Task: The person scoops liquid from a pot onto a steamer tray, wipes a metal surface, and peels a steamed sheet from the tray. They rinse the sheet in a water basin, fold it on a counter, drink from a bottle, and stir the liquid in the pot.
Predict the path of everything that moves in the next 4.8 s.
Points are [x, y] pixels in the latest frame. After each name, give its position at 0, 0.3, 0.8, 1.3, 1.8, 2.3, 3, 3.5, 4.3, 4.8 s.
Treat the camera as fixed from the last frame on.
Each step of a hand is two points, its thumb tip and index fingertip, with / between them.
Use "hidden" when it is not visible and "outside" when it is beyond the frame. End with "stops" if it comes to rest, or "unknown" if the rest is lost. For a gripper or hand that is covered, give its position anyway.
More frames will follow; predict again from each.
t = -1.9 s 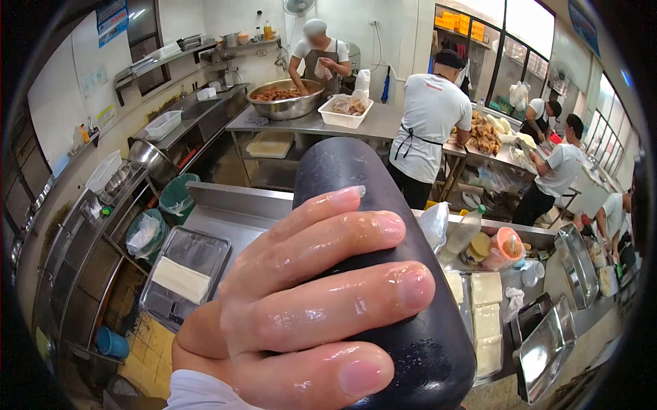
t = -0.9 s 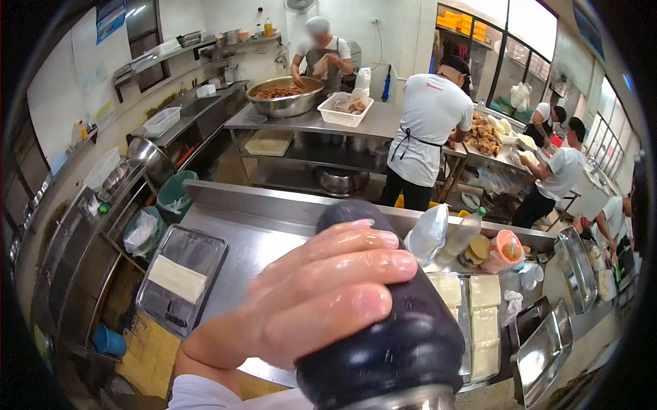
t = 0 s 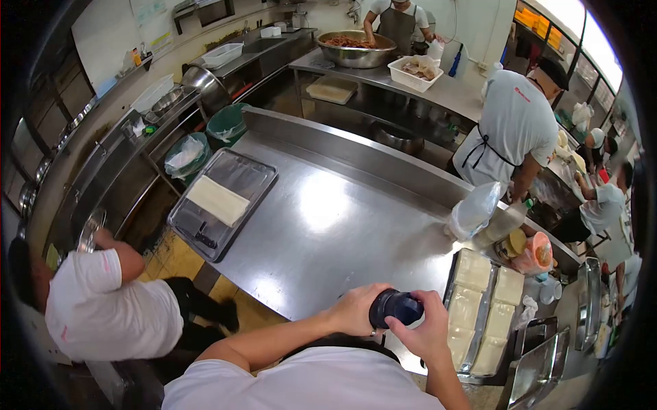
dark blue water bottle: [394, 309] [391, 311] [393, 309] [400, 280] [441, 195] [441, 201] stops
left hand: [383, 328]/[392, 289] [382, 328]/[390, 291] [386, 326]/[400, 288] [395, 293]/[405, 255] [448, 211]/[437, 183] [401, 319]/[408, 312] outside outside outside outside
right hand: [391, 322]/[413, 295] [387, 321]/[411, 288] [393, 322]/[414, 297] [408, 281]/[444, 257] [399, 330]/[421, 325] [395, 378]/[416, 377] outside outside unknown

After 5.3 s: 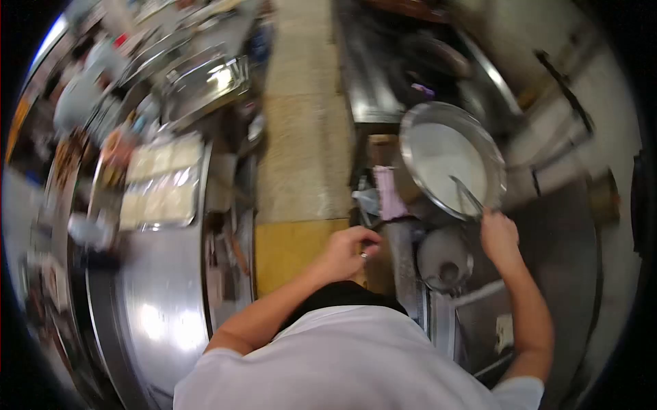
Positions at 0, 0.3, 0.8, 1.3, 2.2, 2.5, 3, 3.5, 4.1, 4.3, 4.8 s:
long metal ladle: [468, 196] [487, 207] [465, 194] [464, 204] [461, 185] [482, 204] [459, 196] [466, 184] [480, 200] [481, 196] [457, 206]
left hand: [375, 249]/[377, 240] [413, 209]/[417, 197] [429, 193]/[431, 186] [429, 192]/[432, 184] [429, 192]/[433, 186] [428, 192]/[432, 186] [431, 193]/[433, 187] [432, 192]/[432, 187] [426, 192]/[432, 186] [425, 191]/[433, 186] [410, 221]/[419, 210]
right hand: [490, 224]/[489, 217] [507, 223]/[512, 225] [474, 228]/[480, 215] [484, 220]/[486, 224] [470, 227]/[473, 225] [502, 231]/[506, 236] [470, 219]/[471, 235] [464, 253]/[460, 253] [469, 254]/[481, 247] [477, 237]/[481, 237] [501, 294]/[511, 294]

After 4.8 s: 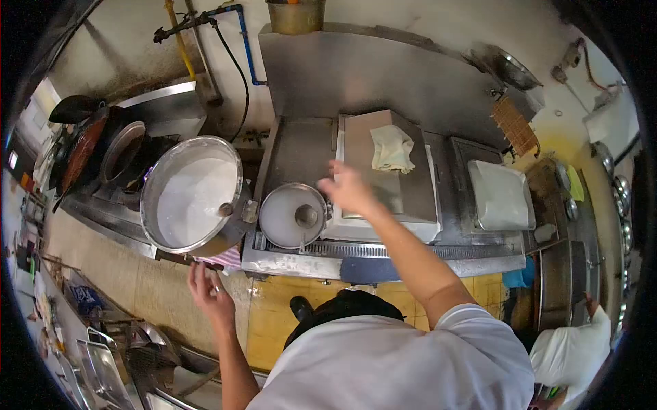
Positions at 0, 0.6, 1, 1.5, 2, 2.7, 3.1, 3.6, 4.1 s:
steel steamer lid: [388, 164] [388, 164] [399, 141] [284, 324] outside outside outside outside hidden
small off-white towel: [391, 149] [392, 146] [409, 125] [314, 345] outside outside outside outside hidden
left hand: [214, 275]/[206, 263] [342, 290]/[337, 280] [342, 299]/[336, 291] [293, 406]/[282, 404] outside outside outside outside [409, 298]/[406, 294]
right hand: [322, 182]/[331, 165] [393, 145]/[399, 144] [406, 127]/[413, 126] [279, 289]/[303, 263] outside outside outside [337, 368]/[328, 358] [473, 205]/[472, 202]

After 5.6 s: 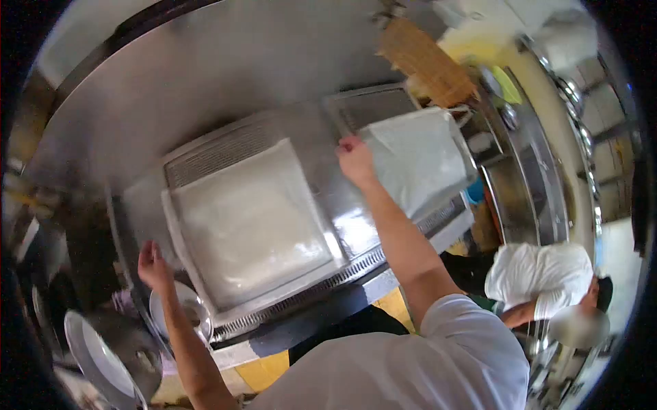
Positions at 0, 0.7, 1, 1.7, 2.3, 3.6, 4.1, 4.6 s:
white steaming cloth: [251, 234] [251, 234] [251, 234] [251, 234] [251, 234] [253, 228] [244, 228] [278, 326]
left hand: [153, 243]/[150, 239] [215, 295]/[213, 289] [227, 304]/[224, 299] [233, 318]/[231, 313] [215, 317]/[214, 314] [158, 196]/[157, 193] [145, 219]/[143, 213] outside
right hand: [342, 148]/[343, 144] [397, 198]/[396, 198] [398, 197]/[396, 197] [395, 197]/[393, 194] [396, 197]/[394, 198] [289, 138]/[291, 137] [303, 134]/[306, 131] [397, 247]/[403, 246]

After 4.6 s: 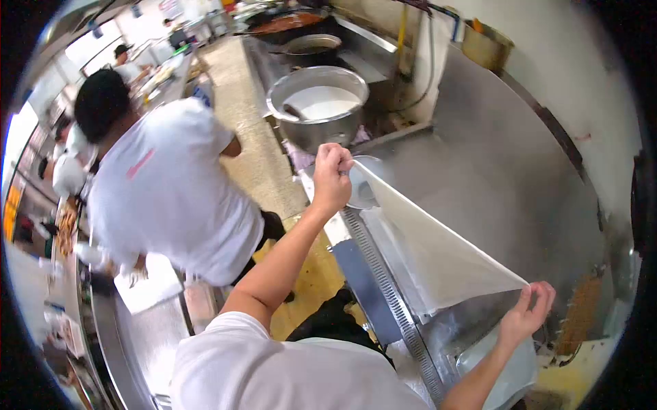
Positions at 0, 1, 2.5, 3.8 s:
white steaming cloth: [431, 251] [95, 326] [155, 355] [169, 353]
right hand: [529, 287]/[532, 289] [37, 251]/[37, 246] [148, 323]/[146, 322] [125, 323]/[123, 324]

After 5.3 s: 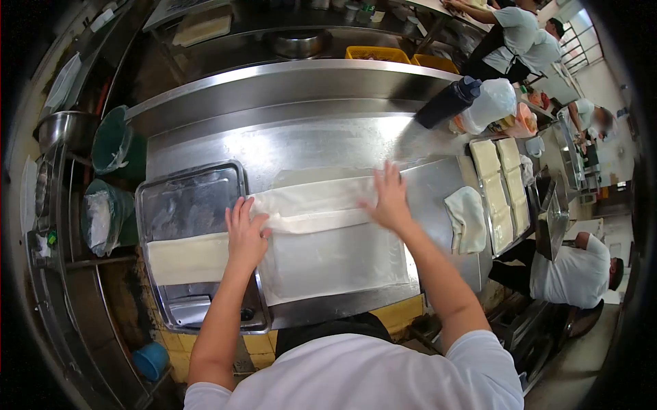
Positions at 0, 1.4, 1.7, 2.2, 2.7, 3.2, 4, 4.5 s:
white steaming cloth: [328, 236] [364, 307] [364, 307] [364, 307] [364, 307] hidden hidden hidden
left hand: [267, 232]/[265, 216] [403, 350]/[413, 344] [367, 406]/[374, 403] outside outside outside outside outside
right hand: [362, 198]/[377, 167] [405, 374]/[421, 365] outside outside outside outside outside outside

